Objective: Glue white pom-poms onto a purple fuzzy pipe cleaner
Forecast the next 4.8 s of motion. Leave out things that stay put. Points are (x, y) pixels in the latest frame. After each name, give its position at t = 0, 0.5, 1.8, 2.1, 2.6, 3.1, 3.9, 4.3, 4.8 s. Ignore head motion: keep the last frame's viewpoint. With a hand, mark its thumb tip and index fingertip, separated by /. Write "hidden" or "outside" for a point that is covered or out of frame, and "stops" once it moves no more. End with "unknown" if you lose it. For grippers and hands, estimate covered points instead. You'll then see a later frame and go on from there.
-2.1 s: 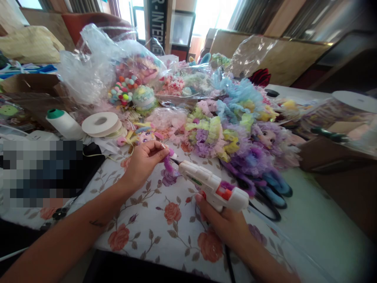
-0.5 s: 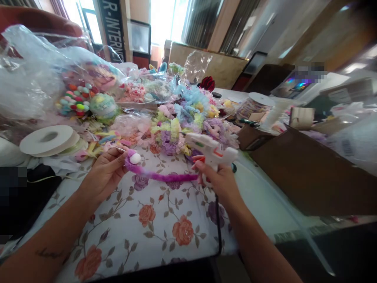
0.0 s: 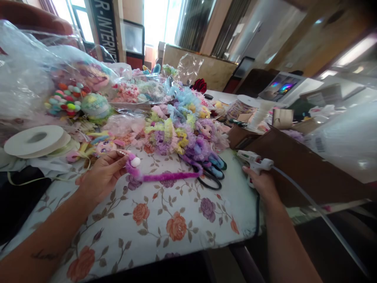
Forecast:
white hot glue gun: (223, 156) (244, 164) stops
purple fuzzy pipe cleaner with white pom-pom: (164, 177) (162, 177) (173, 177) (175, 177) stops
left hand: (130, 156)/(129, 155) (129, 151)/(127, 154) (132, 155)/(127, 160) (134, 157)/(129, 161) (136, 158)/(132, 161) (135, 158)/(133, 159) (138, 159)/(136, 159) stops

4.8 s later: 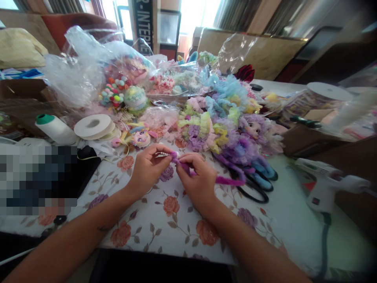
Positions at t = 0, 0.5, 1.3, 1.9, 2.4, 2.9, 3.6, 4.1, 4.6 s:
left hand: (174, 155)/(173, 154) (177, 160)/(172, 150) (174, 160)/(171, 147) (172, 160)/(172, 144) (176, 157)/(171, 142) (174, 158)/(170, 139) (173, 157)/(170, 140) (175, 157)/(171, 146) (173, 155)/(171, 155)

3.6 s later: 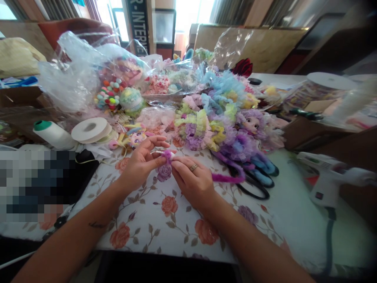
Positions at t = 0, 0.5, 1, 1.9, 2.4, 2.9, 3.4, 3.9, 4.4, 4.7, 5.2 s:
left hand: (168, 157)/(165, 140) (170, 156)/(167, 146) (168, 155)/(166, 155) (170, 158)/(169, 158) (169, 159)/(169, 159) (168, 161)/(171, 161) (169, 164)/(169, 166) (170, 165)/(171, 164) (167, 152)/(169, 145) (172, 158)/(170, 149) (171, 159)/(170, 153)
right hand: (175, 167)/(169, 167) (173, 166)/(168, 165) (175, 164)/(168, 164) (175, 161)/(173, 162) (178, 163)/(172, 163) (178, 161)/(174, 163) (177, 160)/(175, 165) (176, 161)/(175, 166) (179, 160)/(178, 162) stops

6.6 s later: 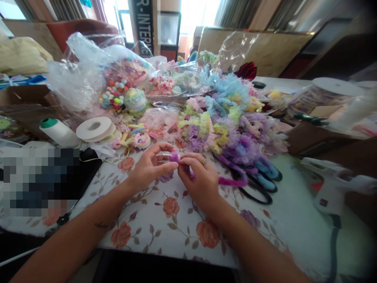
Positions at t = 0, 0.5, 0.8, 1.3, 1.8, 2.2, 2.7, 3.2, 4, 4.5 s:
left hand: (177, 163)/(174, 151) (175, 159)/(173, 156) (173, 157)/(172, 154) (175, 159)/(173, 155) (174, 158)/(174, 156) (175, 158)/(174, 157) (174, 160)/(176, 159) (176, 163)/(177, 159) (178, 166)/(178, 161) (181, 170)/(182, 166)

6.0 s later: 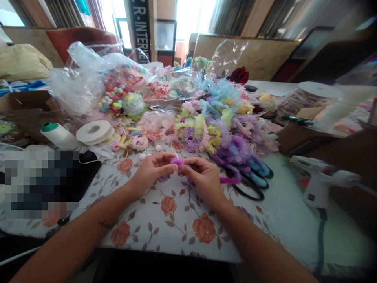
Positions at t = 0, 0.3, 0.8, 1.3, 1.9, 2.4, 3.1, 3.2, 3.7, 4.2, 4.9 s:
left hand: (175, 163)/(177, 159) (178, 170)/(176, 167) (179, 172)/(178, 157) (172, 163)/(170, 159) (167, 155)/(165, 154) (169, 158)/(165, 155) (164, 151)/(162, 152) (167, 155)/(163, 153) (168, 161)/(168, 156) (165, 151)/(167, 159) (169, 160)/(166, 155)
right hand: (178, 165)/(182, 164) (177, 169)/(179, 167) (181, 163)/(182, 163) (184, 166)/(177, 163) (185, 163)/(182, 162) (186, 163)/(183, 161) (186, 163)/(185, 162) (186, 163)/(185, 161) (186, 162)/(185, 160) (186, 163)/(183, 161) (188, 160)/(187, 159)

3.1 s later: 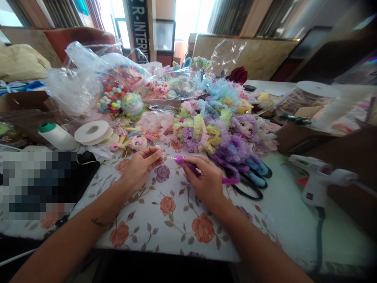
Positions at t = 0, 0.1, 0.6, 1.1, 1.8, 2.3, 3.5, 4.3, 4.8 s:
purple fuzzy pipe cleaner with white pom-pom: (225, 181) (225, 181) (225, 181) (225, 181) (227, 181) (227, 181) (216, 179) (220, 179) (212, 179)
left hand: (163, 151)/(161, 152) (165, 155)/(162, 153) (167, 161)/(166, 156) (163, 151)/(165, 159) (167, 160)/(165, 155) (167, 160)/(165, 154) (180, 177)/(179, 155) (173, 161)/(174, 156) (170, 162)/(173, 161)
right hand: (185, 163)/(183, 161) (185, 163)/(183, 161) (184, 162)/(184, 160) (184, 163)/(182, 161) (187, 160)/(185, 159) (186, 160)/(185, 160) (178, 174)/(173, 169) (181, 170)/(175, 168) (173, 179)/(169, 177)

